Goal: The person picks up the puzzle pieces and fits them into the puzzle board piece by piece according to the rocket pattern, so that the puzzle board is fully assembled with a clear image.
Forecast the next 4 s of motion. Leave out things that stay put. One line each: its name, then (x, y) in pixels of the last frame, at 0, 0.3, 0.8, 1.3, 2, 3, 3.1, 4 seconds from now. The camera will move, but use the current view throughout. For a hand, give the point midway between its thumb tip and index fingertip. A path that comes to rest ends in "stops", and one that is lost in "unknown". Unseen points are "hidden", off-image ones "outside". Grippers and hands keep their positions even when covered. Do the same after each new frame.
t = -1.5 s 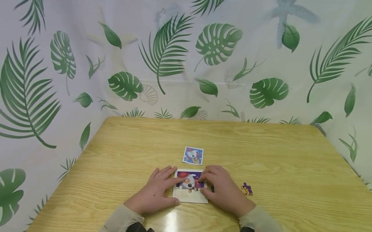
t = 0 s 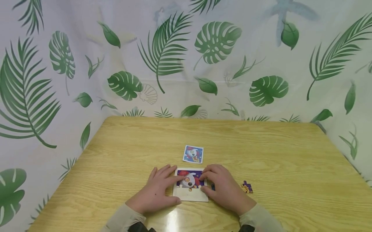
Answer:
blue and red puzzle piece: hidden (216, 187) (216, 187) (216, 187) (216, 187) (200, 190) (197, 191) (182, 192)
right hand: (205, 179) (210, 177) (219, 180) (221, 181) (221, 182) (207, 184) (205, 185) (190, 186)

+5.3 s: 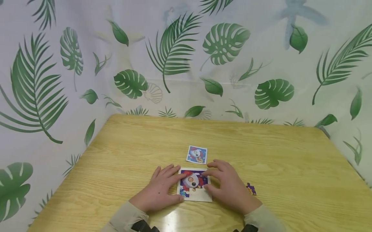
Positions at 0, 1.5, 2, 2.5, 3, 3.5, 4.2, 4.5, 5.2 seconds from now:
purple and orange puzzle piece: (237, 190) (237, 190) (237, 190) (238, 190) (238, 190) (237, 189) (214, 191) (204, 192) (195, 192)
right hand: (207, 175) (239, 183) (239, 183) (239, 184) (239, 184) (240, 184) (219, 185) (210, 187) (203, 187)

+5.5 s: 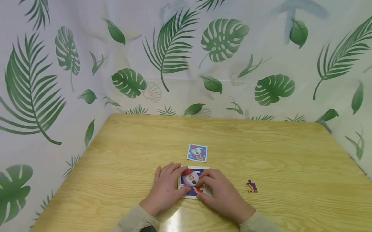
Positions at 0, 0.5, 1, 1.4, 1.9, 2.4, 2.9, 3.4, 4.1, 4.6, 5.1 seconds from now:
purple and yellow puzzle piece: (252, 187) (252, 187) (252, 187) (252, 187) (252, 187) (252, 187) (253, 187) (252, 186) (251, 186) (233, 187) (217, 190)
right hand: (202, 186) (202, 187) (204, 187) (213, 183) (235, 176) (251, 178) (252, 181) (253, 180) (251, 181) (236, 182) (221, 185)

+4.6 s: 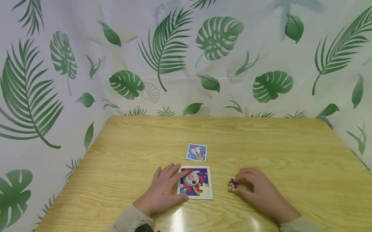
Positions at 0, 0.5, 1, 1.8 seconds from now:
purple and yellow puzzle piece: (232, 186) (215, 189) (205, 190) (204, 191)
right hand: (235, 181) (220, 184) (212, 186) (212, 189)

